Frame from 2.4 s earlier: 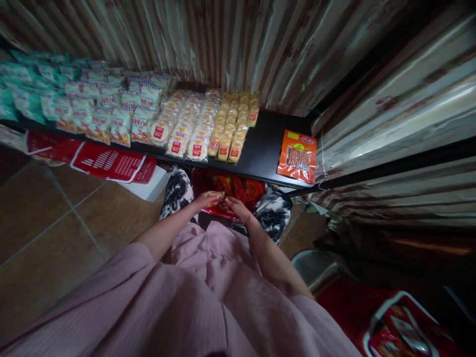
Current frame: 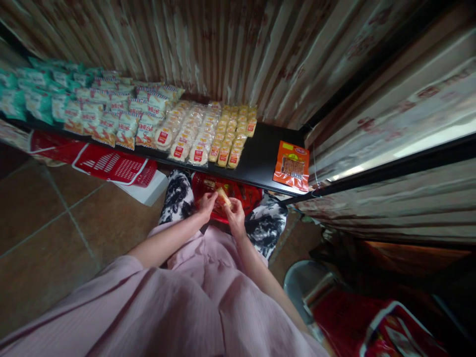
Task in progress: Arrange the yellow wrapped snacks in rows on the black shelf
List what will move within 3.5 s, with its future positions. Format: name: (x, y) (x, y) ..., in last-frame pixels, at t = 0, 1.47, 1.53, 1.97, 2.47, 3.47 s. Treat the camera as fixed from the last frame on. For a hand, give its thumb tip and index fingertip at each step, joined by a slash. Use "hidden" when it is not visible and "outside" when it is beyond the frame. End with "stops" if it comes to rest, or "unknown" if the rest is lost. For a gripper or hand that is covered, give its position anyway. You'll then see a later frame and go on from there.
yellow wrapped snack: (223, 196) (225, 202) (225, 204) (234, 198) (243, 192) (260, 169)
right hand: (225, 204)/(228, 201) (232, 206)/(227, 205) (233, 205)/(227, 205) (242, 201)/(239, 199) (246, 198)/(244, 194) (262, 175)/(264, 172)

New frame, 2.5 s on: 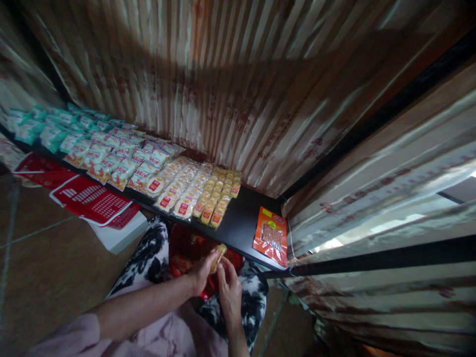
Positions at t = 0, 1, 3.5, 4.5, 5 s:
yellow wrapped snack: (218, 257) (238, 234) hidden (236, 193) (234, 194)
left hand: (220, 250)/(224, 251) (234, 247)/(235, 234) unknown
right hand: (220, 265)/(220, 259) (238, 242)/(241, 237) unknown

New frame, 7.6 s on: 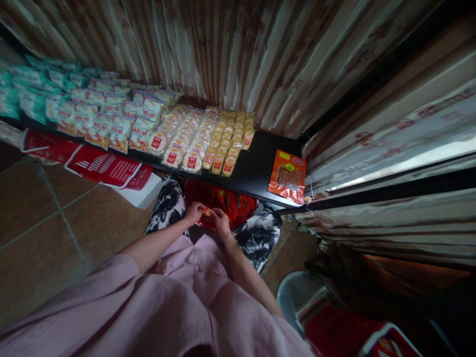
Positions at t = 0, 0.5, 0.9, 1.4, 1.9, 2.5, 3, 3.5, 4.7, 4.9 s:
yellow wrapped snack: (207, 211) (218, 208) (223, 213) (223, 212) (221, 211) (217, 209) (218, 206) (219, 204) (237, 197) (243, 190)
left hand: (199, 210)/(205, 210) (211, 207)/(213, 204) (217, 215)/(219, 209) (217, 214)/(219, 214) (215, 211)/(218, 214) (210, 212)/(219, 215) (212, 212)/(217, 213) (214, 208)/(218, 210) (224, 207)/(230, 202) (230, 201)/(236, 195)
right hand: (212, 212)/(211, 211) (226, 207)/(225, 204) (230, 206)/(228, 206) unknown

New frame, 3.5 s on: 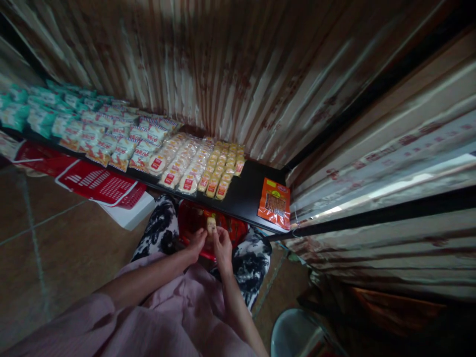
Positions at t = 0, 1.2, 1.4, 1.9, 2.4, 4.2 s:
yellow wrapped snack: (211, 226) (228, 220) (234, 213) (242, 196) (243, 188) (239, 175)
left hand: (205, 231)/(209, 233) (216, 230)/(222, 225) (222, 223)/(228, 218) (233, 208)/(239, 201) (241, 199)/(245, 194) (244, 184)/(249, 181)
right hand: (215, 231)/(215, 229) (226, 226)/(230, 221) (234, 220)/(236, 216) (245, 202)/(245, 199) (244, 195)/(245, 191) (242, 179)/(241, 173)

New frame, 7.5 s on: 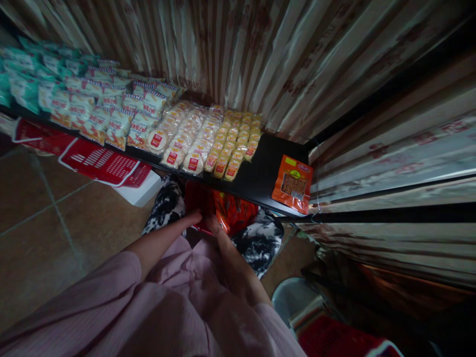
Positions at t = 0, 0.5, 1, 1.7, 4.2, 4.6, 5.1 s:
yellow wrapped snack: hidden hidden (209, 206) (217, 210) (221, 212) (225, 211) (233, 207)

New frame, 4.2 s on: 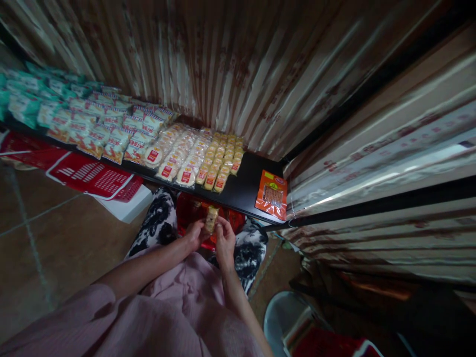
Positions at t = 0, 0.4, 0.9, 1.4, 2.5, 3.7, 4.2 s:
yellow wrapped snack: (211, 220) (214, 219) (222, 215) (226, 211) (239, 188) (240, 173) (239, 169)
left hand: (207, 226)/(209, 220) (210, 226)/(213, 220) (221, 223)/(217, 219) (217, 221)/(221, 217) (232, 200)/(237, 193) (242, 188)/(245, 181) unknown
right hand: (219, 224)/(217, 219) (221, 225)/(219, 221) (223, 222)/(221, 218) (226, 218)/(225, 214) (239, 194)/(239, 191) (241, 179)/(239, 175) (242, 175)/(239, 170)

